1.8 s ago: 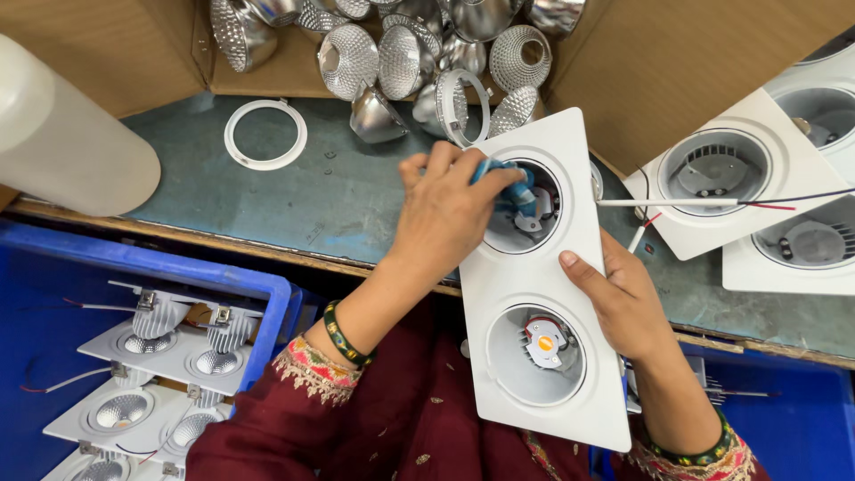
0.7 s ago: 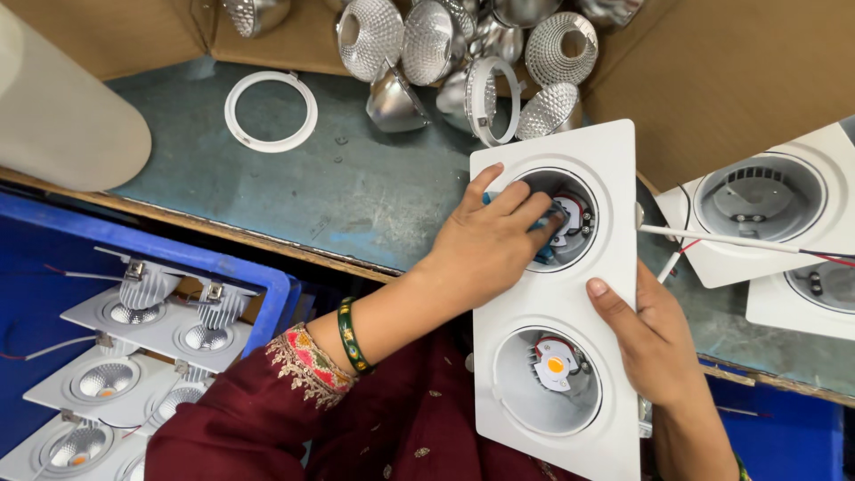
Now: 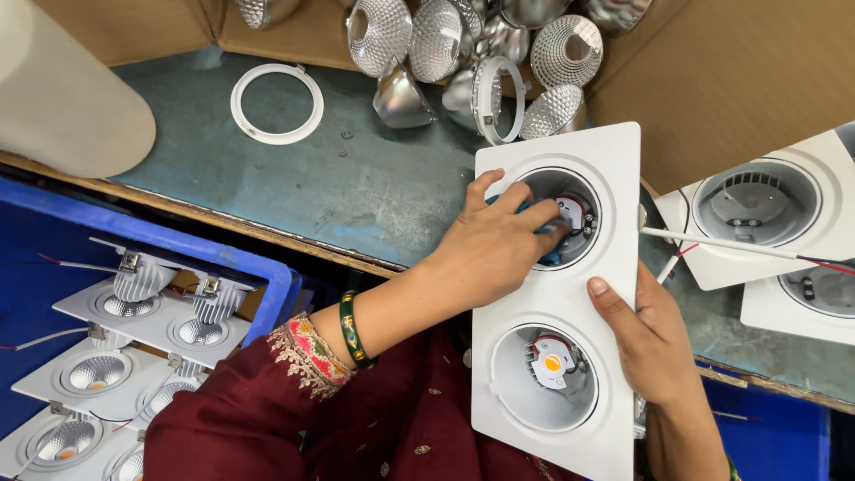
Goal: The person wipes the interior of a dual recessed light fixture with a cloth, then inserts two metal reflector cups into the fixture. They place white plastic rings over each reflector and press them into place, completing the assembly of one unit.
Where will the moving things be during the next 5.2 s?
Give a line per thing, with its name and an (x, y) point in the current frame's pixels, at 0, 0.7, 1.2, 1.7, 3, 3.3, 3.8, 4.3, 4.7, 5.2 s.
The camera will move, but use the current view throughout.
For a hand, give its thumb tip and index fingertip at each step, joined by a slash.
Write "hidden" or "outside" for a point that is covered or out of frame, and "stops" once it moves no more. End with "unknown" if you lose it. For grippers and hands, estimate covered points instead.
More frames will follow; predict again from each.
blue patterned cloth: (542, 227) (536, 226) (535, 240) (540, 365) (543, 380) (552, 382) (570, 402) (565, 402) (565, 393) (548, 402)
left hand: (531, 246)/(556, 231) (533, 246)/(550, 234) (505, 228)/(565, 218) (540, 401)/(551, 350) (534, 453)/(537, 374) (564, 468)/(546, 371) (574, 465)/(548, 381) (537, 454)/(536, 373) (571, 457)/(548, 379) (550, 454)/(544, 371)

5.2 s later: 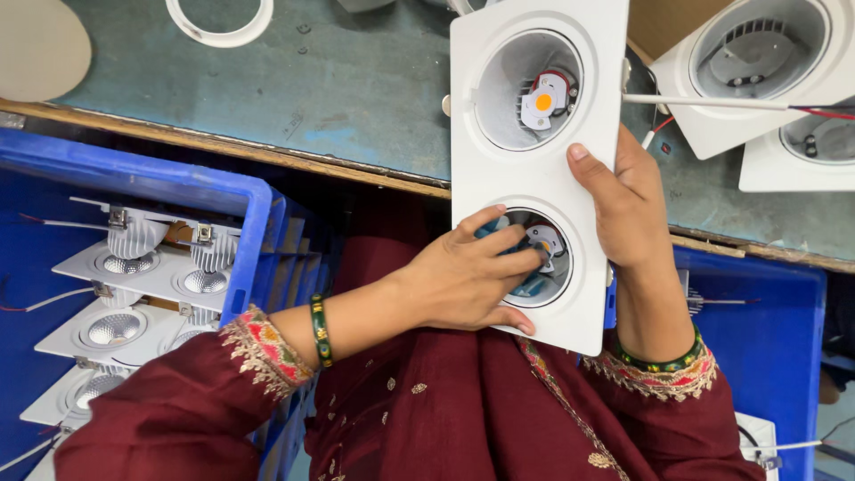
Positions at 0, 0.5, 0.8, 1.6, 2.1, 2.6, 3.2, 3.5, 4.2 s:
white dual recessed light fixture: (533, 179) (534, 179) (522, 174) (546, 162) (567, 94) (551, 90) (529, 88) (543, 89) (538, 89)
blue patterned cloth: (516, 265) (509, 272) (476, 302) (41, 72) stops
silver reflector cup: (366, 4) (366, 4) (366, 4) (366, 4) (366, 4) (366, 4) outside outside (430, 36)
left hand: (533, 332)/(526, 259) (551, 324)/(526, 265) (513, 288)/(528, 247) (352, 13)/outside (408, 84)/outside (397, 77)/(372, 12) outside (320, 9)/outside (447, 102)/outside
right hand: (576, 150)/(570, 117) (579, 153)/(569, 128) (564, 146)/(555, 111) (632, 155)/(604, 131) (563, 172)/(566, 119) (814, 166)/(833, 132) (681, 118)/(679, 71) (692, 128)/(690, 79) (707, 125)/(686, 81)

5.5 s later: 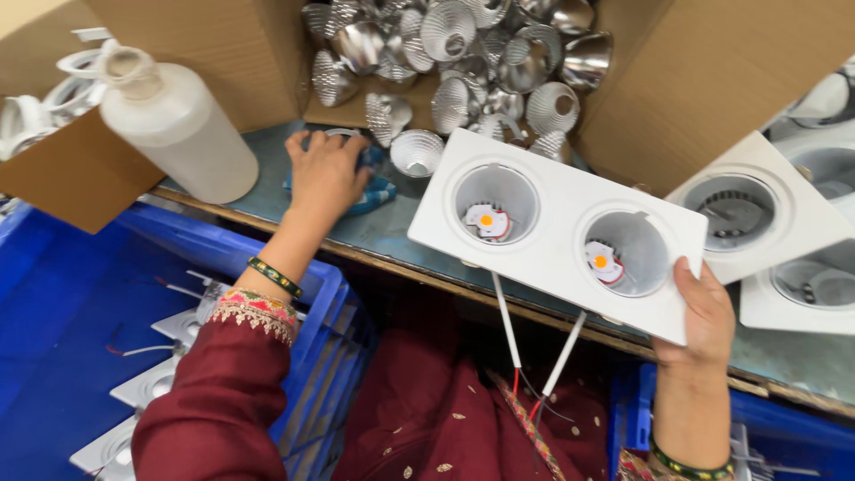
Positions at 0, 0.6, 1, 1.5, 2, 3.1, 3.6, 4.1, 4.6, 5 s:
blue patterned cloth: (358, 184) (421, 203) (460, 206) (476, 216) (358, 179) (341, 162) stops
silver reflector cup: (417, 152) (417, 152) (417, 152) (417, 152) (417, 152) (434, 126) (505, 214) stops
left hand: (369, 168)/(365, 141) (489, 210)/(499, 212) (481, 217)/(469, 223) (462, 192)/(494, 207) (330, 121)/(350, 109) (439, 152)/(432, 98) (503, 251)/(512, 206) (501, 258)/(508, 212) (486, 253)/(510, 225) (486, 250)/(506, 229)
right hand: (682, 260)/(664, 232) (681, 267)/(667, 239) stops

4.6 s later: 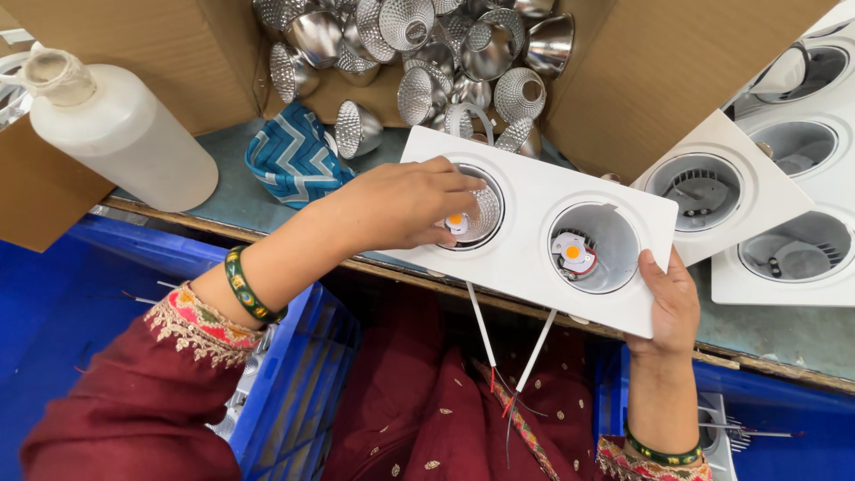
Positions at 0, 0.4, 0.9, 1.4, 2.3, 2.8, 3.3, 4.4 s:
blue patterned cloth: (294, 159) (294, 159) (294, 159) (294, 159) (294, 159) (294, 159) (294, 159) (354, 132)
silver reflector cup: (468, 208) (468, 209) (468, 211) (455, 206) (458, 210) (446, 156) (403, 125) (400, 127)
left hand: (450, 248)/(472, 217) (450, 244)/(469, 222) (456, 246)/(478, 206) (458, 244)/(471, 180) (452, 201)/(472, 195) (455, 184)/(443, 123) (395, 151)/(411, 105) (338, 90)/(347, 93)

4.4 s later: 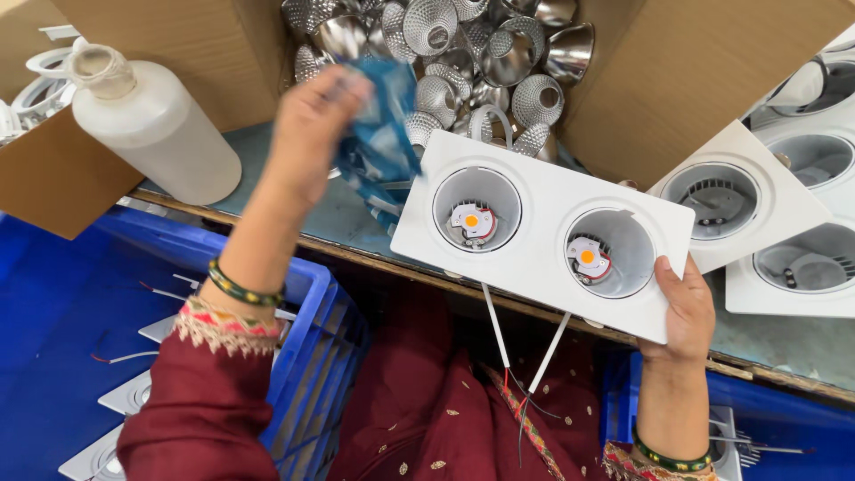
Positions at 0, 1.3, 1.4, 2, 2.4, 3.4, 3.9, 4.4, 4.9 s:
blue patterned cloth: (378, 131) (436, 204) (435, 206) (409, 177) (401, 187) (451, 201) (511, 198) (358, 165) (354, 191)
left hand: (366, 89)/(373, 93) (484, 252)/(453, 240) (489, 257)/(465, 235) (420, 185)/(409, 178) (467, 237)/(459, 227) (491, 254)/(461, 228) (503, 241)/(486, 184) (331, 121)/(304, 76) (348, 148)/(327, 138)

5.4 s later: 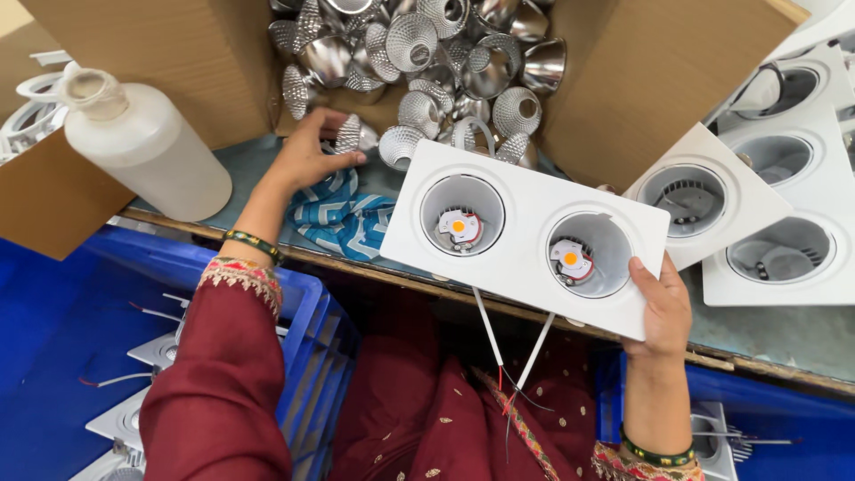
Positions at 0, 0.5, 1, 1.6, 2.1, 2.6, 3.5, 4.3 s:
silver reflector cup: (355, 138) (455, 207) (466, 214) (467, 217) stops
left hand: (361, 160)/(343, 117) (443, 246)/(461, 200) (455, 251)/(481, 216) (445, 242)/(460, 228) (460, 257)/(476, 211) (465, 249)/(478, 212) (448, 252)/(480, 209) (434, 234)/(470, 215)

